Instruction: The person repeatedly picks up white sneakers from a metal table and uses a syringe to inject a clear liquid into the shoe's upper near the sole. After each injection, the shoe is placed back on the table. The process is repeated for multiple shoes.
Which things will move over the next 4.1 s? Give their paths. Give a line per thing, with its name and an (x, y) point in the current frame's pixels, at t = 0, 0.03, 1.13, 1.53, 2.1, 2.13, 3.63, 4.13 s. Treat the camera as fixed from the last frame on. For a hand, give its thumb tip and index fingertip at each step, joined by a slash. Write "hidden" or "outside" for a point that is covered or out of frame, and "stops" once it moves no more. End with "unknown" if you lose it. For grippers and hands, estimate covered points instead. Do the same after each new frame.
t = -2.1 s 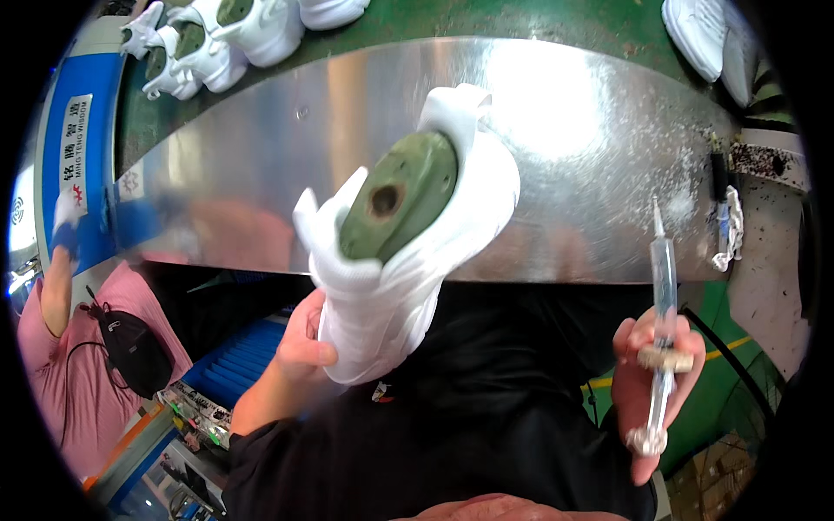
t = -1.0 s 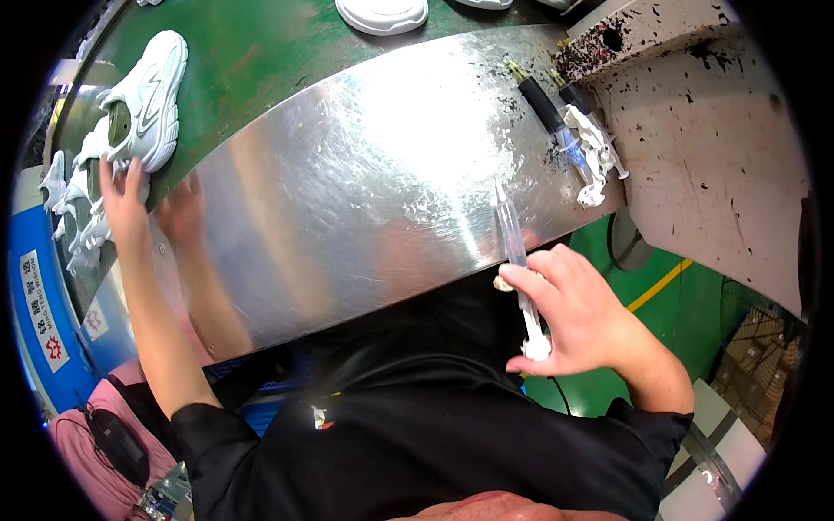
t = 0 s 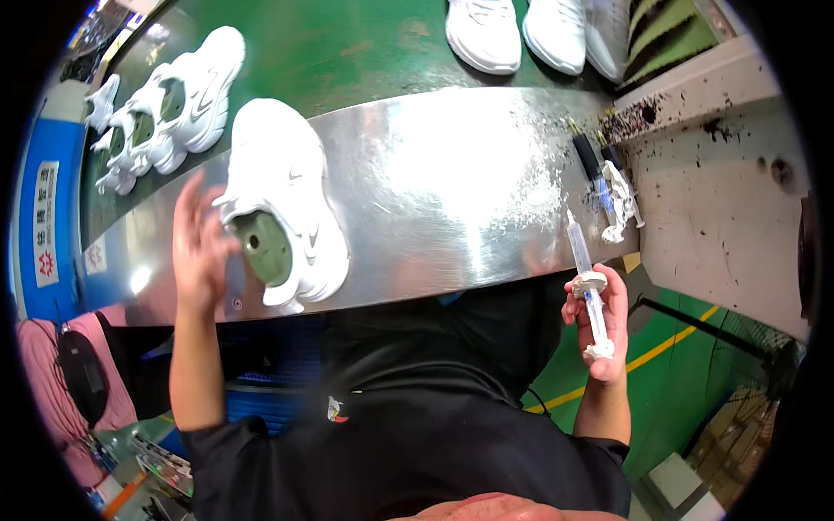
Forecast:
clear syringe with padded grips: (586, 280) (584, 279) (352, 292) (323, 282) (377, 275) (389, 272) (430, 294) (457, 338)
white sneaker with green last: (284, 202) (284, 202) (334, 257) (335, 264) (324, 250) (322, 250) (298, 235) (309, 243)
left hand: (229, 240)/(202, 176) (215, 216)/(203, 158) (236, 274)/(240, 170) (232, 287)/(235, 183) (227, 247)/(234, 153) (229, 244)/(230, 151) (210, 185)/(238, 144) (210, 158)/(255, 132)

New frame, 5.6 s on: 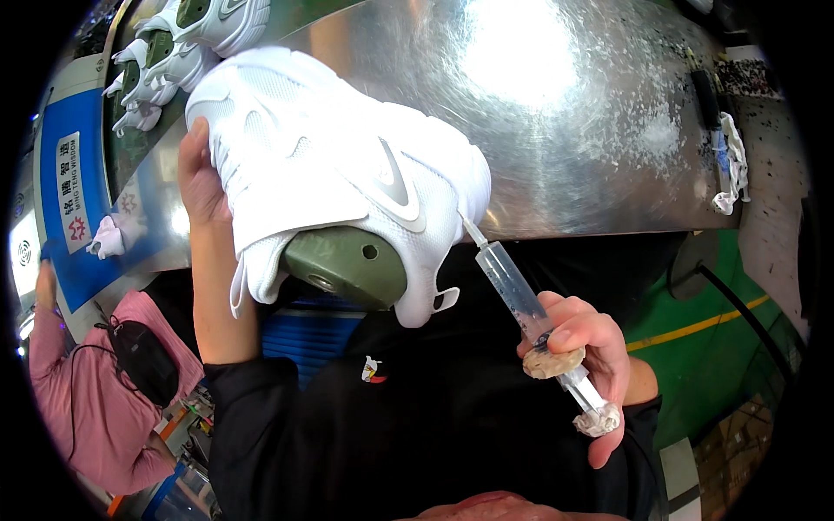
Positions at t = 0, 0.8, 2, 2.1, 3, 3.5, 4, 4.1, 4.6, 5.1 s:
clear syringe with padded grips: (538, 331) (492, 304) (477, 336) (479, 339) (581, 470) (625, 455) (599, 428) (588, 420) (576, 402) (644, 330)
white sneaker with green last: (341, 182) (339, 207) (353, 220) (356, 224) (395, 215) (436, 191) (458, 152) (448, 145) (450, 140) (368, 197)
left hand: (200, 125)/(244, 93) (239, 281)/(246, 235) (351, 351)/(383, 275) (356, 354)/(391, 272) (459, 331)/(500, 280) (527, 293)/(571, 245) (553, 251)/(601, 221) (550, 250)/(602, 221) (568, 250)/(606, 216) (385, 313)/(436, 235)
right hand: (596, 476)/(557, 341) (519, 451)/(496, 313) (508, 487)/(473, 351) (516, 494)/(475, 360) outside/(576, 504) outside/(618, 494) (509, 508)/(578, 453) (501, 489)/(564, 443) (498, 461)/(555, 423) (554, 423)/(652, 331)

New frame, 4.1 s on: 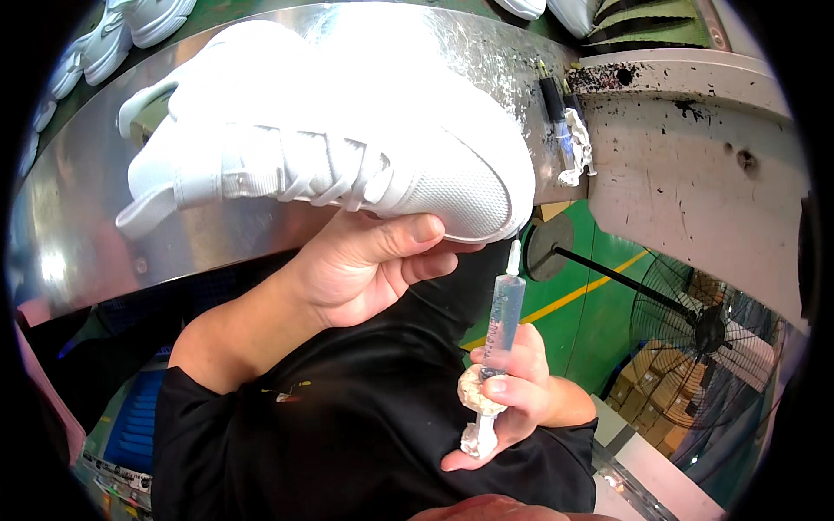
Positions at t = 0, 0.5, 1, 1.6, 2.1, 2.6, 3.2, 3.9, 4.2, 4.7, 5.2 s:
clear syringe with padded grips: (495, 362) (477, 352) (516, 281) (482, 253) (408, 218) (386, 201) (528, 144) (502, 143) (501, 176) (501, 212) (509, 227)
white sneaker with green last: (332, 137) (337, 130) (259, 187) (191, 200) (198, 209) (194, 213) (214, 178) outside stops
white sneaker with green last: (156, 18) (156, 18) (156, 18) (156, 18) (156, 18) (156, 18) (156, 18) (156, 18) outside (211, 46) (263, 79)
left hand: (420, 219)/(461, 195) (437, 214)/(464, 189) (274, 312)/(309, 234) (112, 298)/(118, 257) (115, 310)/(115, 264) (103, 304)/(111, 268) (147, 315)/(158, 246) outside (192, 1)/outside (180, 137)/(133, 57) outside/(230, 11)
right hand: (445, 457)/(485, 382) (427, 435)/(467, 370) (462, 387)/(524, 278) (575, 365)/(491, 237) (577, 294)/(415, 189) (562, 280)/(399, 168) (475, 258)/(550, 136) (449, 241)/(502, 135) (464, 291)/(507, 169) (488, 328)/(505, 203) (496, 332)/(519, 199)

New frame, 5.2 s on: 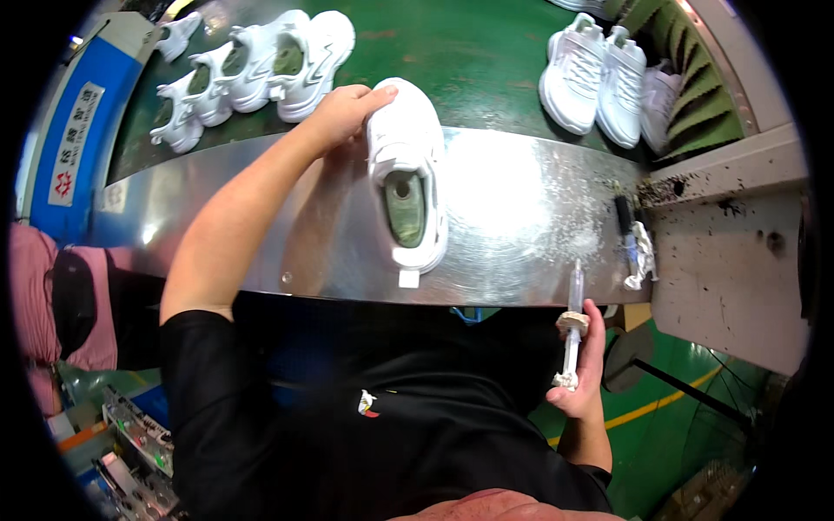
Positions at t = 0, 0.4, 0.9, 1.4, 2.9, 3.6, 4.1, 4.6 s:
clear syringe with padded grips: (573, 323) (598, 297) (570, 283) (546, 269) (537, 287) (526, 341) (523, 351) (511, 339)
white sneaker with green last: (407, 176) (401, 204) (371, 231) (352, 230) (391, 203) (395, 230) (387, 234) (347, 252)
left hand: (393, 92)/(384, 111) (368, 144)/(394, 104) (369, 239)/(401, 138) (365, 250)/(397, 142) (327, 149)/(370, 115) (326, 120)/(376, 109) (320, 116)/(367, 107) (254, 192)/(284, 180)
right hand: (547, 401)/(587, 302) (666, 432)/(612, 267) (731, 426)/(589, 254) (734, 429)/(566, 234) (649, 384)/(559, 270) (610, 422)/(547, 337) (605, 423)/(537, 343) (575, 432)/(522, 332)

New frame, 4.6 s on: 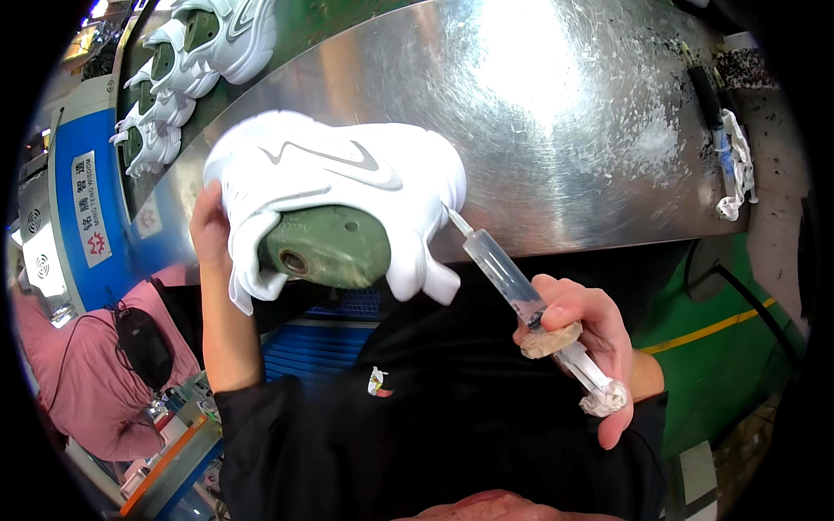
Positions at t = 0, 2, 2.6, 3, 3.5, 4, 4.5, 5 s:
clear syringe with padded grips: (534, 315) (457, 375) (534, 464) (590, 488) (582, 452) (555, 415) (640, 237) (625, 162)
white sneaker with green last: (339, 202) (338, 229) (362, 243) (408, 225) (429, 198) (428, 172) (319, 197) outside
left hand: (210, 186)/(241, 155) (355, 358)/(406, 299) (402, 352)/(442, 300) (485, 330)/(526, 284) (524, 292)/(560, 243) (538, 280)/(586, 237) (326, 314)/(355, 244) outside
right hand: (612, 461)/(546, 313) outside/(448, 388) outside/(519, 494) outside outside/(551, 481) (485, 466)/(528, 433) (552, 322)/(639, 226) (548, 249)/(630, 146)

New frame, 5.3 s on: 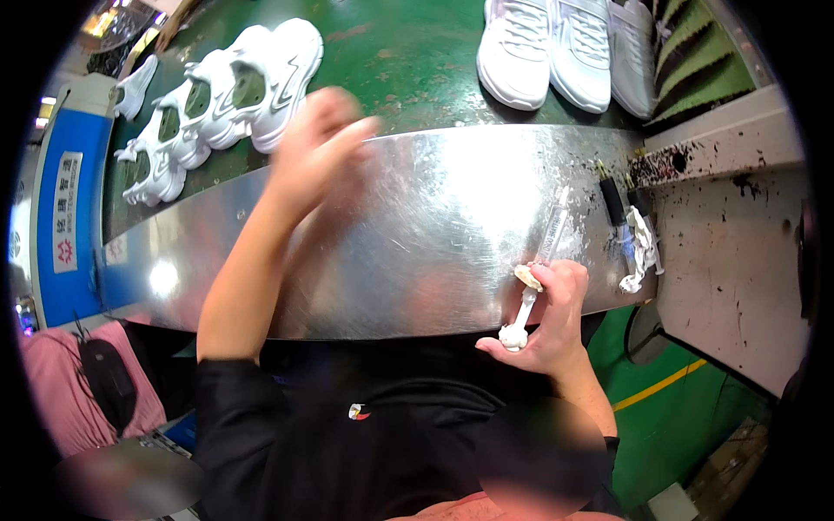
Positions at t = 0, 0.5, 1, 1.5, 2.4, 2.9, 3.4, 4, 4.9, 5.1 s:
clear syringe with padded grips: (538, 271) (551, 313) (563, 321) (551, 342) (395, 381) (432, 377) (455, 352) (459, 357) (468, 401) (471, 399)
white sneaker with green last: (279, 81) (261, 95) (310, 228) (351, 240) (342, 311) (342, 301) (324, 280) (325, 269) (336, 281) (335, 277)
left hand: (365, 124)/(354, 122) (245, 114)/(225, 88) (257, 260)/(236, 191) (291, 180)/(311, 118) (271, 333)/(267, 215) (268, 303)/(262, 189) (253, 249)/(266, 167) (242, 210)/(273, 172) (235, 167)/(282, 139) (242, 175)/(287, 152)
right hand: (481, 338)/(537, 269) (502, 392)/(555, 301) (527, 406)/(577, 297) (594, 483)/(569, 304) outside/(339, 397) outside/(407, 399) (572, 498)/(474, 351) (553, 486)/(470, 363) (547, 491)/(474, 404) (547, 487)/(482, 406)

